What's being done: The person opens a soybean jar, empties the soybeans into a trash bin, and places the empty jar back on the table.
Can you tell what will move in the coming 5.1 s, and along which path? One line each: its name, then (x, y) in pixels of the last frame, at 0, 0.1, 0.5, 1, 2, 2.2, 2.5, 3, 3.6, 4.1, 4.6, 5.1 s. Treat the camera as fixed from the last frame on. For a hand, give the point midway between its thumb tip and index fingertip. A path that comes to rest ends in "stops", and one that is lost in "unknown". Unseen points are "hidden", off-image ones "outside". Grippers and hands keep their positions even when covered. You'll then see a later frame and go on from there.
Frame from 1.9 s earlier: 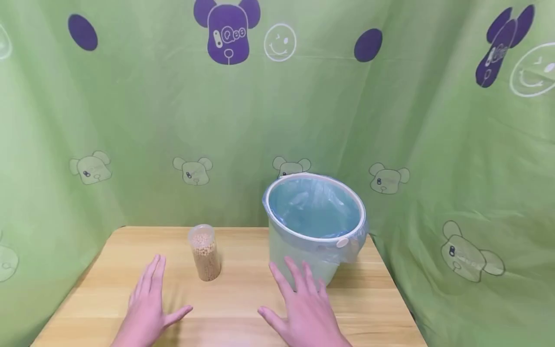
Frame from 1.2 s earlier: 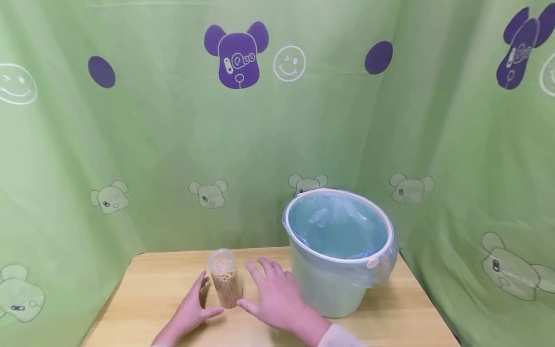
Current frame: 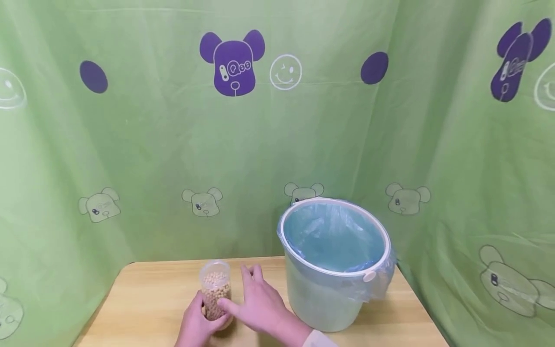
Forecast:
clear plastic soybean jar: (216, 294) (217, 296) (220, 316) (225, 335) (235, 333) (234, 332) (233, 337) (231, 337) (232, 344) (231, 342) (235, 344) outside
clear round jar lid: (214, 272) (219, 277) (234, 295) (245, 314) (256, 315) (254, 313) (249, 321) (249, 321) (251, 328) (245, 324) (253, 329) (257, 328)
left hand: (237, 301) (237, 302) (233, 318) (231, 336) (240, 337) (238, 336) (243, 341) (243, 340) (248, 346) (243, 345) (245, 346) outside
right hand: (246, 279) (244, 276) (244, 291) (253, 308) (261, 308) (260, 308) (255, 319) (264, 332) (273, 346) (264, 315) (272, 318) (269, 318)

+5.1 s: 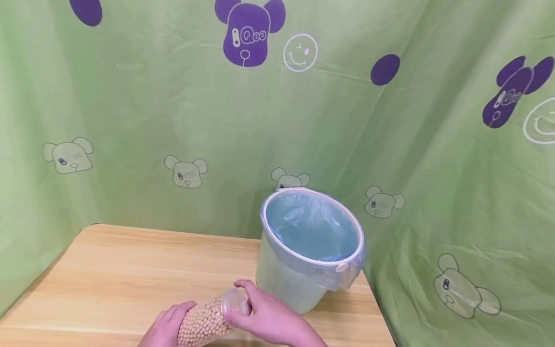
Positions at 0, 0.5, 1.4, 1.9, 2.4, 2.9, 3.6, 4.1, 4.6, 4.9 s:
clear plastic soybean jar: (206, 321) (206, 322) (205, 318) (203, 313) (199, 314) (195, 315) (196, 314) (194, 309) (200, 295) (213, 277)
clear round jar lid: (237, 305) (239, 308) (238, 302) (266, 318) (300, 331) outside outside outside stops
left hand: (217, 324) (217, 325) (212, 323) (209, 321) (208, 322) (205, 323) (204, 320) (201, 316) (206, 301) (219, 284)
right hand: (244, 296) (243, 306) (254, 305) (279, 313) (308, 325) (312, 346) outside (323, 342) (365, 298) (382, 269)

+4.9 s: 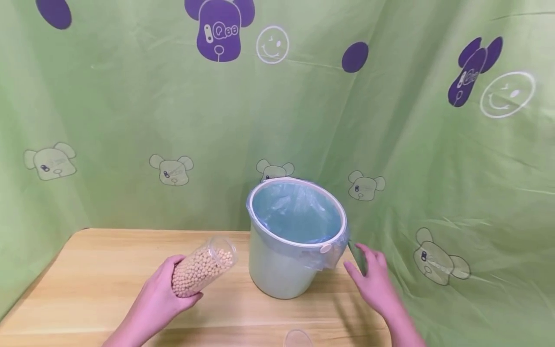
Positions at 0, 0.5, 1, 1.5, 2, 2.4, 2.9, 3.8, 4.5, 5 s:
clear plastic soybean jar: (203, 268) (224, 241) (243, 211) (252, 209) stops
left hand: (209, 274) (231, 251) (249, 222) (255, 217) (257, 218) (257, 216) (252, 218) (251, 214) (243, 207) (245, 206)
right hand: (364, 249) (355, 213) (343, 214) stops

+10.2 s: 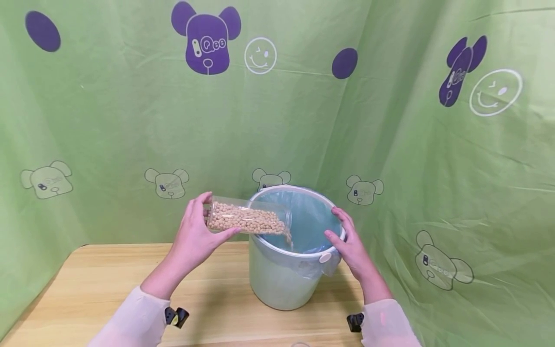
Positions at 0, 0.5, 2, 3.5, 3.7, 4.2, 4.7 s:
clear plastic soybean jar: (248, 216) (249, 215) (248, 212) (249, 208) (253, 200) (248, 207) (249, 207)
left hand: (239, 210) (240, 210) (240, 205) (245, 196) (240, 190) (244, 197) (243, 195)

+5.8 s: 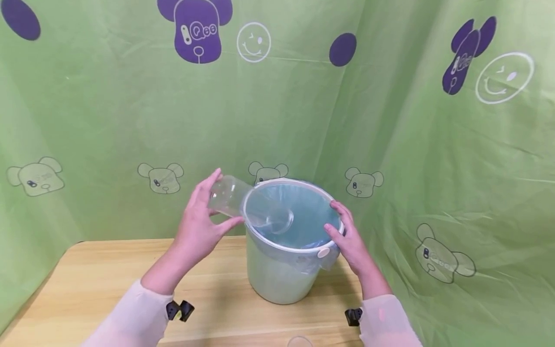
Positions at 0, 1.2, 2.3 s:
clear plastic soybean jar: (250, 204) (221, 193) hidden
left hand: (245, 194) (212, 208) unknown

